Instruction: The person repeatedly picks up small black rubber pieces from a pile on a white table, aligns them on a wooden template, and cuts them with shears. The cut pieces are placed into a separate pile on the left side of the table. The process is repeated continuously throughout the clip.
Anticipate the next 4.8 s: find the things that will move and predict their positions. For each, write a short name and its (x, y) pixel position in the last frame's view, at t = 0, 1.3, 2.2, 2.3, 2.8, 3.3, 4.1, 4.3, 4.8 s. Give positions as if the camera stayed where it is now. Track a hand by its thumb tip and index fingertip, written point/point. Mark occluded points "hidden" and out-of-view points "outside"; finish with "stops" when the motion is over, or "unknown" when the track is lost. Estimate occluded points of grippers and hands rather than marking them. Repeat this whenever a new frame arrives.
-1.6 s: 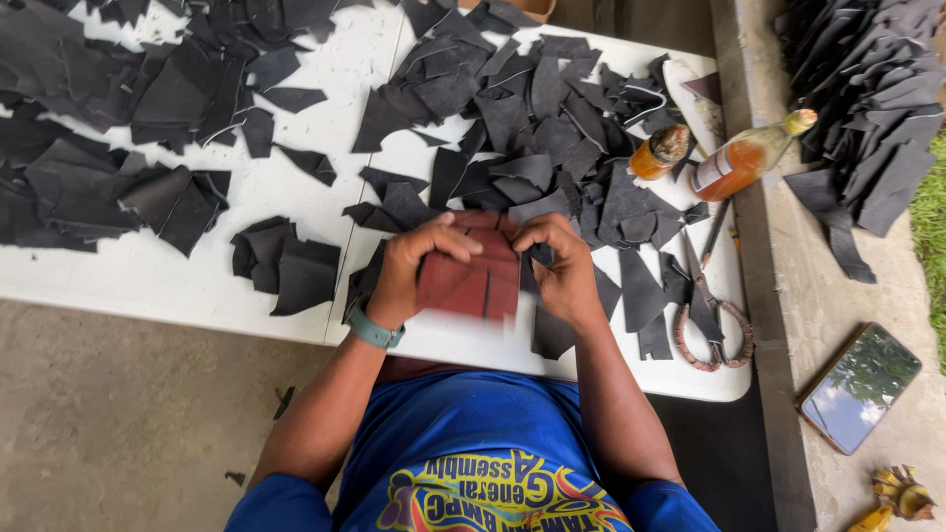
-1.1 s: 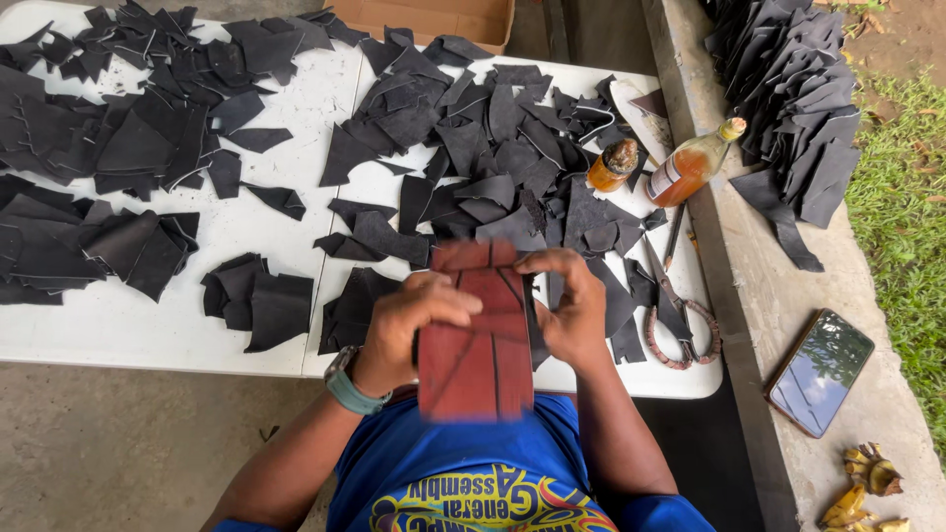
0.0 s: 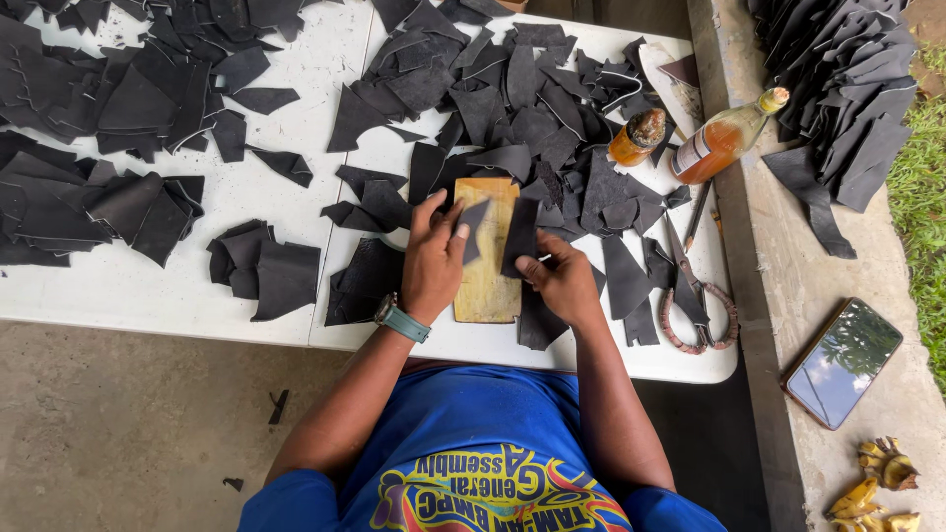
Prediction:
rectangular wooden template: (486, 251) (486, 251) (486, 251) (486, 251) (484, 243) (528, 236) (512, 241) stops
squarish black rubber piece: (469, 231) (488, 262) (279, 162) (279, 162) (265, 174) stops
narrow black rubber strip: (520, 236) (518, 276) hidden hidden hidden hidden hidden hidden hidden
textured pointed black rubber piece: (370, 276) (370, 276) (370, 276) (370, 276) (388, 264) (442, 232) (488, 239) stops
left hand: (463, 226)/(453, 203) (487, 259)/(495, 234) (285, 147)/(241, 116) (284, 158)/(237, 121) (394, 258)/(375, 239) (426, 230)/(423, 214) (476, 234)/(466, 226) (480, 234)/(469, 224) (473, 224)/(467, 215)
right hand: (519, 262)/(522, 238) (524, 287)/(510, 247) (554, 250)/(550, 226) (534, 255)/(538, 232) (491, 260)/(526, 232) (553, 232)/(558, 226) (544, 237)/(538, 226) (530, 246)/(533, 226) (530, 248)/(535, 228)

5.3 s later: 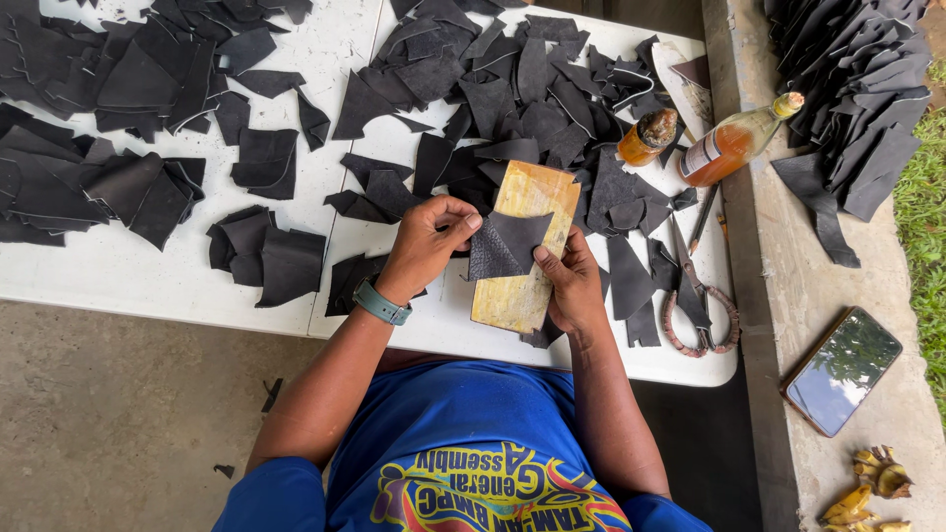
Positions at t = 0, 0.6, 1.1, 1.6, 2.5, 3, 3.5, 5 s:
rectangular wooden template: (525, 247) (533, 240) (533, 247) (532, 252) (519, 251) (483, 234) (458, 224) (459, 219)
textured pointed black rubber piece: (507, 245) (506, 223) (518, 238) (513, 249) (501, 252) (465, 240) (441, 232) (439, 229)
left hand: (478, 219)/(478, 218) (484, 229)/(476, 227) (480, 233)/(485, 232) (491, 249)/(504, 223) (501, 238)/(503, 236) (464, 226)/(467, 218) (438, 216)/(443, 208) (439, 215)/(442, 204)
right hand: (539, 249)/(544, 228) (556, 239)/(553, 218) (539, 250)/(547, 223) (539, 255)/(542, 230) (581, 244)/(558, 225) (692, 274)/(711, 267) (701, 273)/(701, 262) (731, 269)/(735, 263)

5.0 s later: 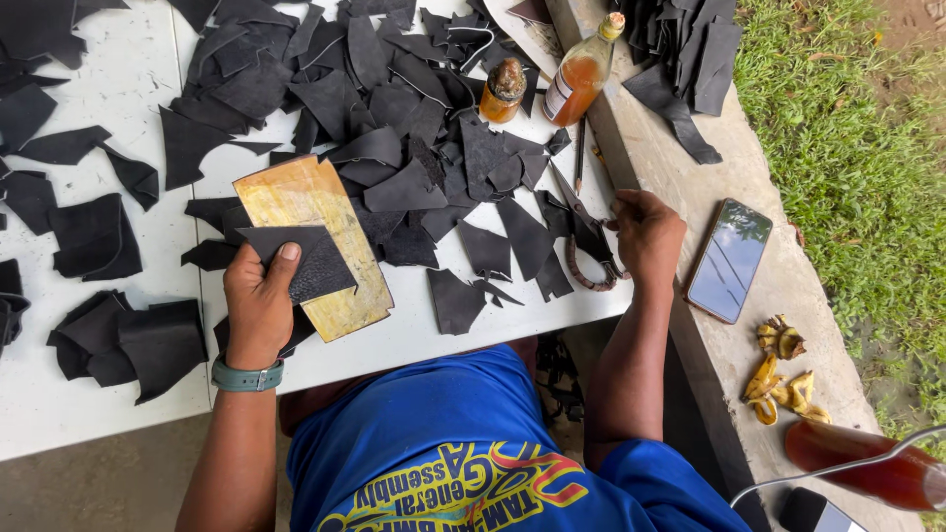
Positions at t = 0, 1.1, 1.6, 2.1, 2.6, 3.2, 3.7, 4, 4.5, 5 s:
rectangular wooden template: (315, 247) (337, 258) (363, 260) (423, 277) (430, 283) (375, 283) (356, 274) (273, 268) (227, 274) (244, 269)
textured pointed black rubber piece: (301, 262) (324, 268) (349, 266) (400, 277) (408, 283) (357, 285) (338, 279) (258, 280) (214, 287) (228, 279)
small black rubber scrap: (554, 214) (553, 198) (499, 217) hidden hidden (495, 222) (558, 177) (572, 172) (562, 193) (562, 193)
triangular black rubber piece: hidden hidden hidden hidden hidden hidden hidden (396, 255) (396, 255) (365, 254)
left hand: (295, 247)/(298, 231) (316, 253)/(323, 242) (342, 254)/(348, 241) (398, 268)/(407, 255) (407, 269)/(416, 264) (351, 273)/(359, 261) (330, 268)/(336, 254) (245, 266)/(246, 252) (200, 273)/(202, 265) (210, 265)/(216, 256)
right hand: (617, 206)/(620, 198) (568, 199)/(569, 201) (506, 242)/(511, 192) (453, 253)/(447, 236) (474, 205)/(475, 205) (504, 203)/(499, 218) (557, 178)/(546, 173) (592, 175)/(586, 146) (445, 216)/(434, 205) (376, 256)/(382, 235)

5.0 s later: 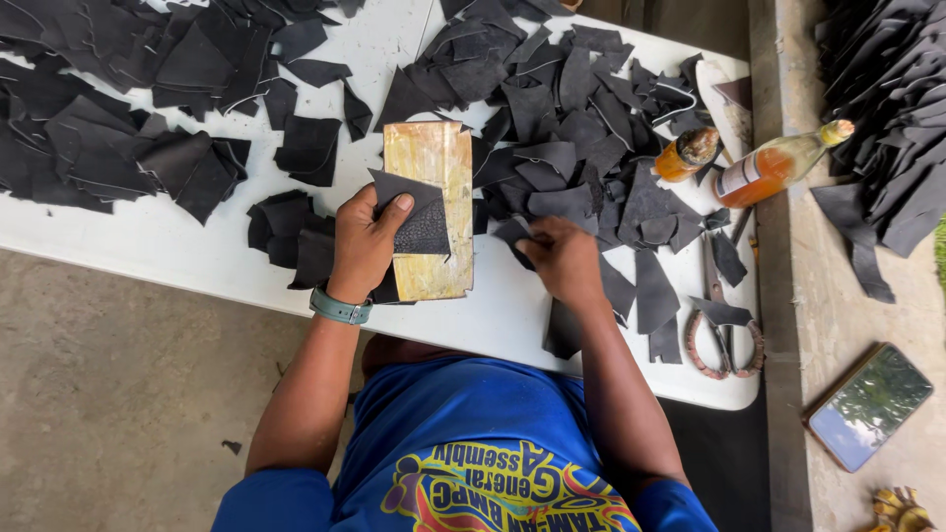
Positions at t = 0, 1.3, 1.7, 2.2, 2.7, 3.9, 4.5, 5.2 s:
rectangular wooden template: (429, 211) (360, 154) (339, 166) (300, 162) (301, 171) (433, 205) (482, 224) (507, 235)
textured pointed black rubber piece: (414, 214) (348, 171) (329, 181) (294, 179) (294, 185) (418, 209) (466, 225) (492, 236)
triangular black rubber piece: (516, 239) (542, 257) (532, 309) stops
slim angular black rubber piece: hidden hidden hidden hidden hidden (543, 235) (544, 259) (532, 255)
left hand: (409, 197)/(412, 193) (337, 154)/(339, 143) (318, 162)/(317, 146) (281, 161)/(280, 152) (280, 169)/(279, 156) (415, 194)/(416, 188) (466, 211)/(466, 211) (493, 222)/(488, 226)
right hand: (521, 246)/(533, 230) (566, 264)/(560, 243) (491, 232)/(496, 210) (513, 229)/(500, 215) (408, 232)/(420, 208) (557, 218)/(560, 217) (546, 251)/(565, 216) (527, 244)/(552, 230)

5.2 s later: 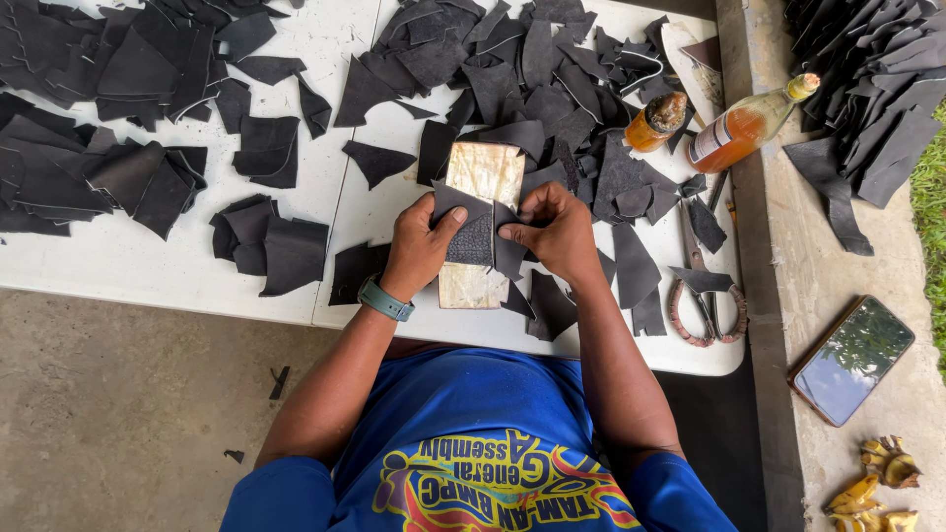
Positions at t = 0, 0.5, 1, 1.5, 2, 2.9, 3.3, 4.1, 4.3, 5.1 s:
rectangular wooden template: (479, 225) (480, 225) (474, 229) (474, 229) (474, 229) (474, 229) (475, 223) (481, 217) (510, 209) (525, 213)
textured pointed black rubber piece: (466, 226) (465, 227) (470, 226) (486, 228) (505, 271) (317, 137) (322, 144) (320, 155) stops
smooth four-sided black rubber piece: hidden hidden hidden hidden (390, 260) (390, 260) (390, 260) (391, 257) (387, 248) (509, 206)
left hand: (464, 212)/(461, 216) (464, 211)/(462, 216) (463, 205)/(445, 192) (494, 211)/(490, 200) (509, 245)/(530, 241) (335, 165)/(305, 125) (337, 175)/(296, 123) (390, 248)/(378, 236) (384, 229)/(375, 226) (487, 193)/(479, 186)
right hand: (502, 231)/(526, 216) (499, 233)/(523, 216) (507, 233)/(514, 217) (509, 248)/(514, 197) (519, 267)/(531, 253) (499, 269)/(500, 233) (481, 304)/(470, 262) (490, 239)/(507, 189) (527, 225)/(530, 198) (557, 222)/(550, 202)

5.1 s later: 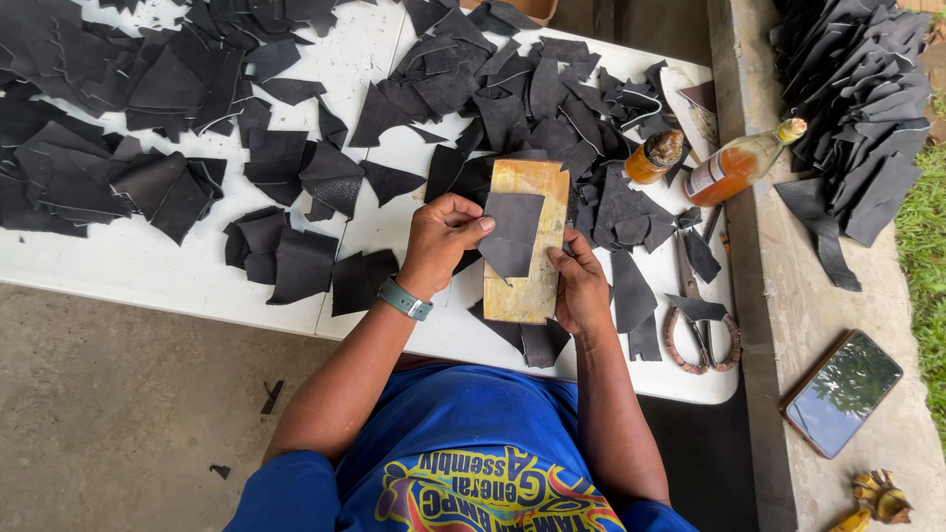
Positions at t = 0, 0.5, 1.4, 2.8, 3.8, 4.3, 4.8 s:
rectangular wooden template: (525, 241) (529, 242) (530, 245) (502, 235) (519, 242) (513, 239) (452, 207)
smooth four-sided black rubber piece: (510, 233) (512, 239) (512, 244) (483, 237) (499, 243) (493, 240) (435, 213)
long tapered black rubber piece: (631, 291) (631, 291) (631, 291) (638, 284) (546, 251) (552, 247) (691, 257)
left hand: (489, 221)/(481, 214) (492, 225)/(484, 221) (491, 230)/(484, 224) (488, 234)/(491, 221) (503, 242)/(507, 228) (498, 237)/(501, 225) (441, 213)/(442, 199)
right hand: (556, 250)/(549, 231) (558, 250)/(553, 233) (557, 253)/(554, 235) (640, 284)/(652, 275) (573, 270)/(575, 257) (581, 268)/(584, 258) (710, 278)/(716, 273)

